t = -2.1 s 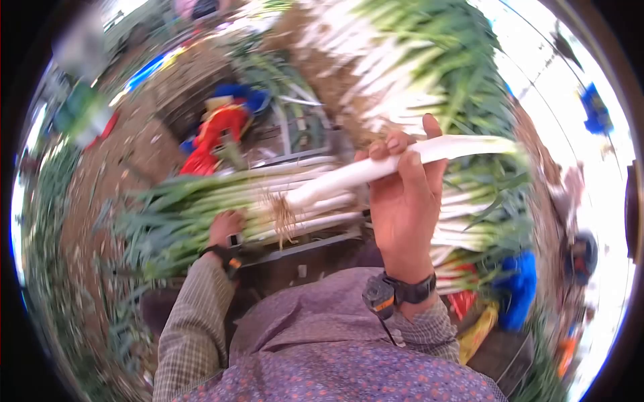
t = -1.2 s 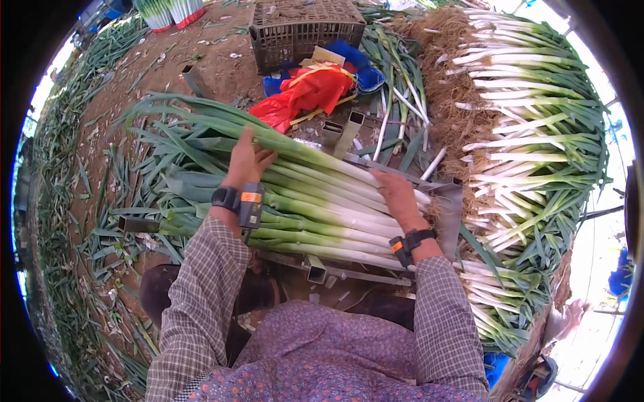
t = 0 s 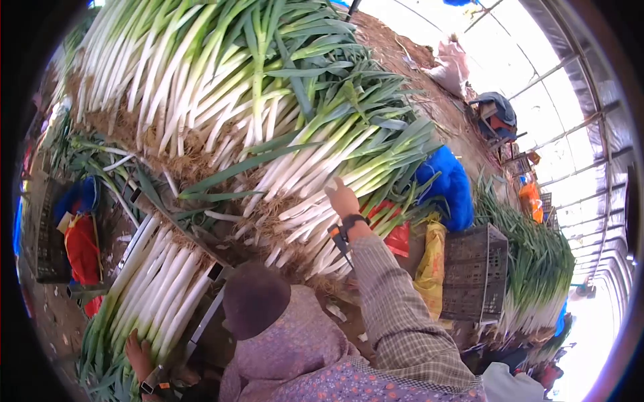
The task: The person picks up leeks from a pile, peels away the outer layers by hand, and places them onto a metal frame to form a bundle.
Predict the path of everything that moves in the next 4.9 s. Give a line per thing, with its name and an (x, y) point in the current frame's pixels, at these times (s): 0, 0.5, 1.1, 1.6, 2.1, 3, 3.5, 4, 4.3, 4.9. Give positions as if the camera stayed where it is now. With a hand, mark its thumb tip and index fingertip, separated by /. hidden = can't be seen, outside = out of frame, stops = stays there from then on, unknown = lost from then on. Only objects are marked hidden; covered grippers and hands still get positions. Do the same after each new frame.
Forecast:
thick leek with broad leaves: (352, 191) (400, 197) (146, 346) hidden hidden (146, 372) (154, 363) (162, 352) (159, 356) (165, 345)
left hand: (143, 345)/(133, 331) (141, 340)/(133, 328) (98, 399)/(94, 390) outside outside/(182, 400) (164, 387)/(153, 379) (153, 381)/(143, 372) (158, 375)/(149, 367) (160, 374)/(148, 359) (162, 367)/(154, 356)
right hand: (327, 188)/(336, 180) (392, 202)/(392, 199) (178, 396)/(136, 345) unknown

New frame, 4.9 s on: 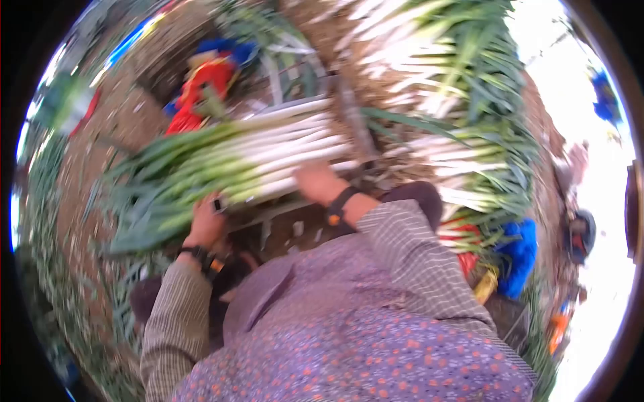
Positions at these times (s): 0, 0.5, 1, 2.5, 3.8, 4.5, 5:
long white-stemmed leek: hidden hidden (455, 201) outside (233, 133) (227, 126) (227, 126)
slender leek: hidden hidden hidden hidden hidden (465, 186) (452, 203)
left hand: (223, 212)/(225, 198) (229, 213)/(229, 201) (229, 211)/(224, 199) (207, 191)/(203, 176) (204, 135)/(201, 121) (202, 131)/(194, 129) (181, 145)/(181, 128)
right hand: (301, 180)/(300, 177) (468, 202)/(467, 199) (456, 191)/(457, 196) (249, 62)/(261, 23) (293, 86)/(286, 81) (492, 186)/(490, 181) (445, 211)/(444, 214)

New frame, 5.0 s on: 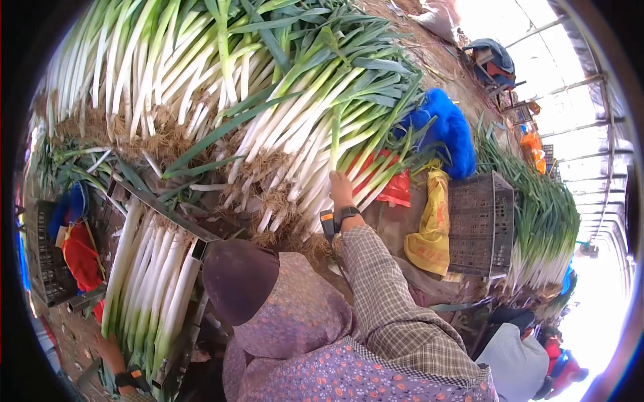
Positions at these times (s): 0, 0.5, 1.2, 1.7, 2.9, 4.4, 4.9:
slender leek: (334, 156) (413, 203) (149, 332) hidden hidden hidden hidden
small bunch of leeks: hidden hidden hidden hidden (370, 194) (355, 182) (391, 191)
left hand: (108, 336)/(96, 326) (135, 357)/(127, 348) (139, 388)/(131, 383) (154, 355)/(148, 345) (147, 350)/(145, 343) (149, 357)/(148, 349) (151, 349)/(148, 341)
right hand: (330, 174)/(334, 173) (434, 225)/(415, 227) (154, 316)/(145, 318) (260, 186)/(241, 166) (390, 214)/(392, 215) (336, 184)/(358, 191) (400, 175)/(389, 174)

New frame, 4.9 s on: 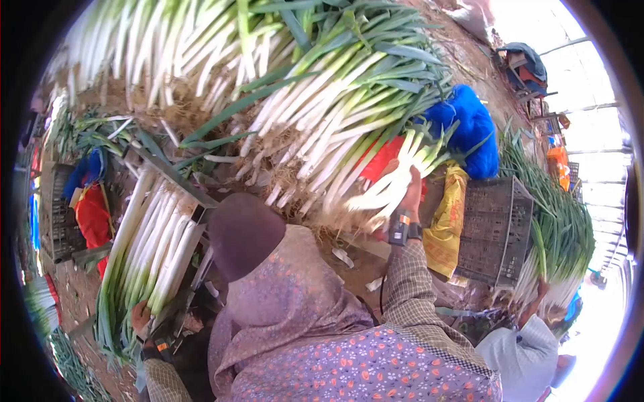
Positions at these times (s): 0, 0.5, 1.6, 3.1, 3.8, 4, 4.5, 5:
long white-stemmed leek: (116, 251) (116, 251) (116, 251) (116, 251) (116, 262) (114, 256) (110, 260) (100, 249)
small bunch of leeks: (401, 179) (49, 328) (130, 282) (125, 281) (115, 286) (115, 286) (117, 278) (118, 275)
left hand: (146, 309)/(145, 301) (151, 310)/(145, 302) (145, 311)/(143, 306) (124, 293)/(119, 289) (116, 289)/(109, 284) (122, 283)/(116, 281) (129, 288)/(123, 282) (96, 295)/(87, 284)

